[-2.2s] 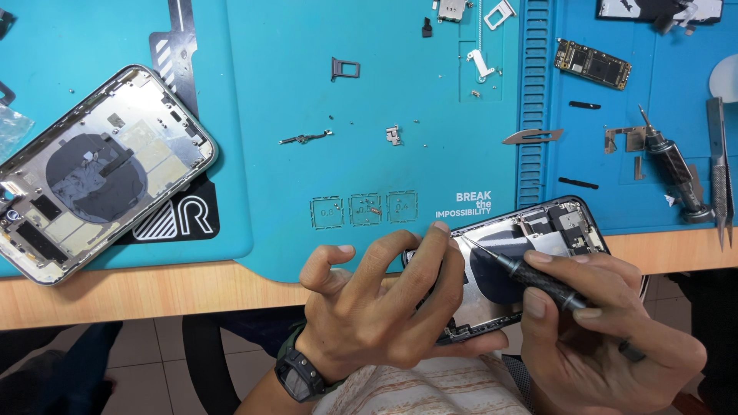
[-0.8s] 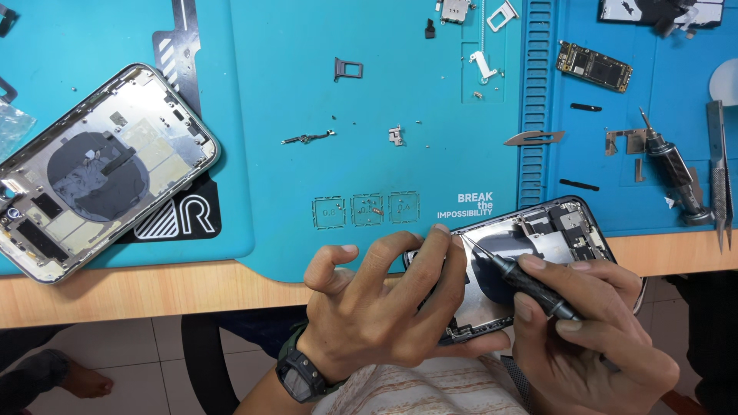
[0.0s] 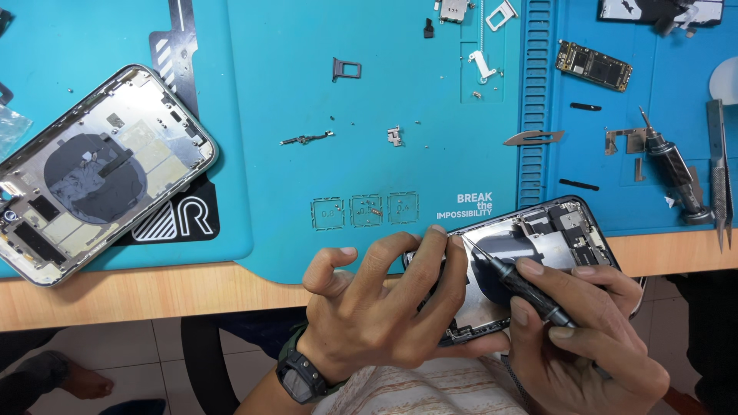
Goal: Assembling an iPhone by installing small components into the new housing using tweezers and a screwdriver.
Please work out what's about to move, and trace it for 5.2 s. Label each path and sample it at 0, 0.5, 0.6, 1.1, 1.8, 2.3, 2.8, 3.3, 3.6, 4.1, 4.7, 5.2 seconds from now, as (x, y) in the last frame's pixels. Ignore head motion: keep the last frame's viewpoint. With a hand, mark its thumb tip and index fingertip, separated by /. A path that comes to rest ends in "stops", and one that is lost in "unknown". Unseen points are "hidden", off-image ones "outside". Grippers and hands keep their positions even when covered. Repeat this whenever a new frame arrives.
carbon-grip precision screwdriver: (537, 300) (536, 302) (535, 302) (532, 302) (533, 301) (532, 301) (527, 304) (514, 294) (509, 295) (500, 289) stops
left hand: (510, 341)/(456, 250) (511, 340)/(452, 253) (512, 338)/(455, 253) (513, 340)/(454, 252) (511, 337)/(456, 258) (515, 337)/(456, 255) (516, 337)/(458, 251) (516, 341)/(455, 247) (510, 342)/(451, 247) (503, 347)/(450, 246) (510, 345)/(445, 256) (511, 338)/(439, 259)
right hand: (524, 304)/(571, 335) (519, 305)/(553, 346) (518, 309)/(549, 338) (515, 311)/(538, 345) (519, 311)/(540, 345) (518, 308)/(533, 346) (510, 310)/(546, 280) (511, 310)/(520, 280) (500, 303)/(520, 275) (507, 292)/(504, 273) (501, 292)/(502, 271) (504, 290)/(513, 264)

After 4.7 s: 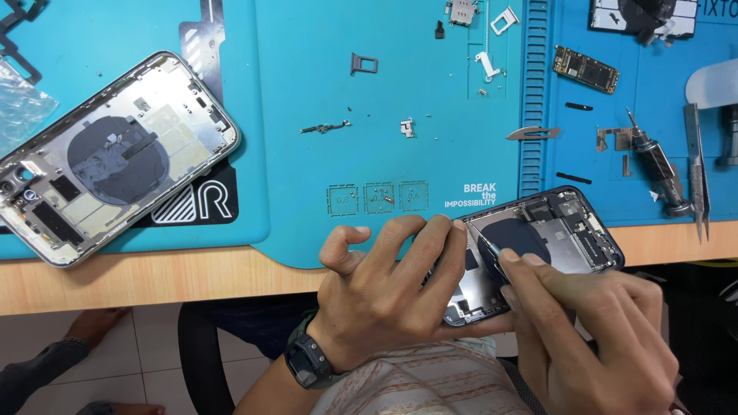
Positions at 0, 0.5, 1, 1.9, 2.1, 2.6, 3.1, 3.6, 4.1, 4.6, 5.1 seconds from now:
black iPhone housing: (517, 255) (516, 256) (518, 261) (523, 264) (520, 269) (528, 265) (528, 262) (537, 264) (534, 259) (523, 240) (532, 232)
carbon-grip precision screwdriver: (503, 266) (502, 265) (503, 267) (499, 267) (504, 270) (500, 264) (499, 260) (507, 274) (725, 349) (709, 187) (702, 209)
left hand: (519, 313)/(454, 238) (519, 309)/(449, 241) (513, 324)/(450, 244) (513, 323)/(454, 240) (507, 330)/(453, 241) (508, 315)/(451, 243) (510, 315)/(452, 246) (522, 314)/(464, 243) (523, 313)/(477, 244) (503, 290)/(482, 226) (521, 286)/(498, 220)
right hand: (506, 272)/(507, 252) (509, 270)/(517, 247) (505, 279)/(516, 243) (517, 273)/(509, 249) (519, 279)/(517, 242) (515, 274)/(513, 247) (509, 270)/(517, 243) (516, 288)/(514, 249) (664, 318)/(737, 321) (688, 164)/(719, 182) (714, 190)/outside

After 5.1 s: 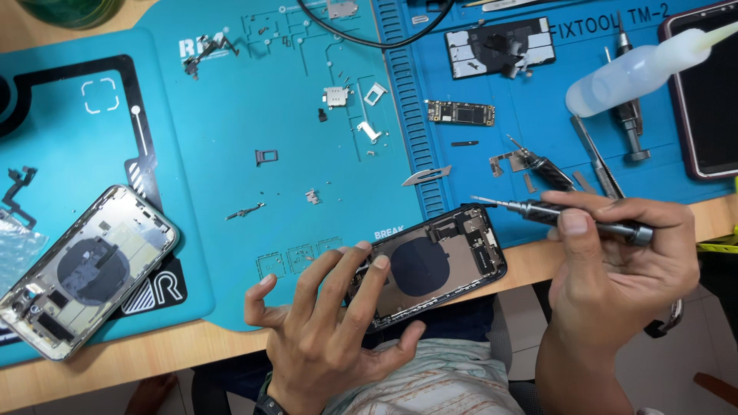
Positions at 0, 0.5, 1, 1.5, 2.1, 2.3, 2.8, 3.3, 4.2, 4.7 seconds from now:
black iPhone housing: (420, 269) (400, 276) (390, 279) (391, 279) (389, 280) (389, 280) (389, 279) (391, 278) (391, 278) (399, 278)
carbon-grip precision screwdriver: (571, 219) (474, 269) (460, 270) (459, 270) (458, 269) (457, 269) (454, 269) (452, 270) (462, 268) (439, 302)
left hand: (421, 319)/(384, 265) (370, 276)/(362, 272) (348, 274)/(359, 289) (348, 275)/(356, 288) (340, 275)/(354, 291) (340, 275)/(355, 289) (338, 275)/(354, 288) (343, 272)/(356, 286) (368, 288)/(357, 279) (400, 328)/(346, 268)
right hand: (572, 202)/(603, 215) (482, 252)/(509, 258) (464, 254)/(493, 260) (462, 253)/(491, 260) (462, 252)/(490, 261) (460, 254)/(490, 261) (457, 253)/(486, 259) (453, 255)/(484, 261) (466, 254)/(497, 258) (439, 313)/(473, 324)

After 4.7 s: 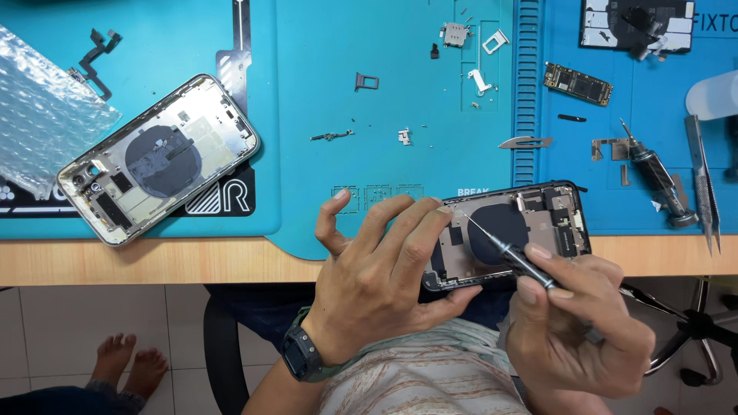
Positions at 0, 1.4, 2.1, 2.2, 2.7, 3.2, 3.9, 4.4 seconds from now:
black iPhone housing: (499, 235) (508, 232) (501, 235) (498, 235) (493, 235) (489, 237) (482, 236) (486, 232)
carbon-grip precision screwdriver: (530, 269) (500, 253) (480, 244) (481, 247) (471, 245) (467, 247) (469, 245) (475, 241)
left hand: (484, 286)/(444, 214) (487, 284)/(439, 216) (490, 280)/(434, 212) (484, 270)/(434, 211) (478, 281)/(435, 211) (461, 286)/(434, 211) (450, 284)/(431, 212) (460, 290)/(434, 215)
right hand: (529, 279)/(567, 297) (491, 255)/(517, 271) (471, 245)/(489, 231) (483, 254)/(490, 223) (464, 248)/(484, 223) (475, 257)/(480, 217) (471, 253)/(493, 213) (481, 248)/(497, 212)

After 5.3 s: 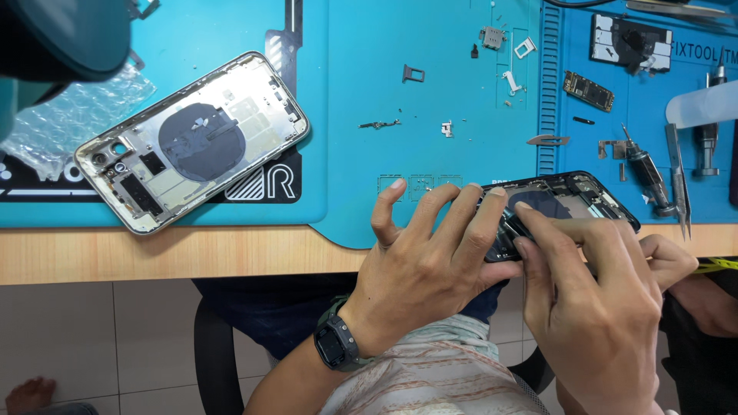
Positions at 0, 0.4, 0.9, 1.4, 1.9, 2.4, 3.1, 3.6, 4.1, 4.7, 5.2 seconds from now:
black iPhone housing: (551, 216) (547, 214) (518, 219) (507, 222) (508, 224) (510, 224) (507, 225) (508, 224) (513, 225) stops
carbon-grip precision screwdriver: (519, 228) (526, 228) (692, 210) (653, 197) (646, 201) (650, 202) (650, 200) (645, 197) stops
left hand: (529, 268)/(497, 196) (528, 266)/(498, 194) (500, 278)/(501, 206) (524, 269)/(526, 177) (536, 267)/(530, 166) (536, 269)/(541, 157) (526, 273)/(538, 159) (523, 275)/(537, 160) (508, 272)/(528, 168) (495, 272)/(523, 170) (498, 267)/(511, 192)
right hand: (524, 236)/(525, 209) (529, 236)/(531, 205) (713, 216)/(716, 199) (670, 200)/(663, 183) (656, 204)/(660, 193) (657, 204)/(663, 193) (664, 202)/(663, 189) (656, 200)/(663, 186) (652, 199)/(659, 184) stops

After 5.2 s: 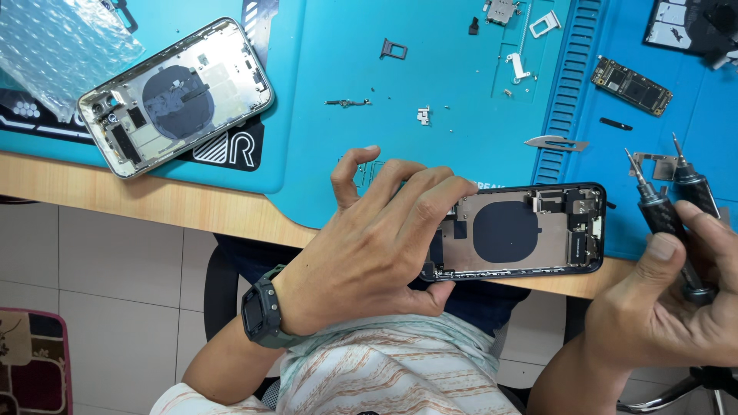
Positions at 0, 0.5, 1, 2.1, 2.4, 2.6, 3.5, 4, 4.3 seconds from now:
carbon-grip precision screwdriver: (665, 225) (664, 223) (664, 223) (674, 222) (673, 222) (653, 211) (698, 195) stops
small silver metal bracket: (423, 115) (423, 115) (423, 115) (345, 161) (324, 174) (353, 186) (360, 186) hidden hidden
left hand: (446, 272)/(463, 190) (462, 274)/(487, 177) (463, 268)/(475, 211) (396, 114)/(397, 91) (324, 183)/(293, 176) (350, 202)/(329, 196) (354, 210)/(363, 183) unknown
right hand: (672, 231)/(695, 215) (667, 232)/(696, 210) (667, 235)/(700, 216) (683, 232)/(699, 217) (679, 230)/(696, 211) (655, 215)/(675, 203) (624, 311)/(630, 296) (629, 305)/(613, 292) (613, 332)/(579, 335)

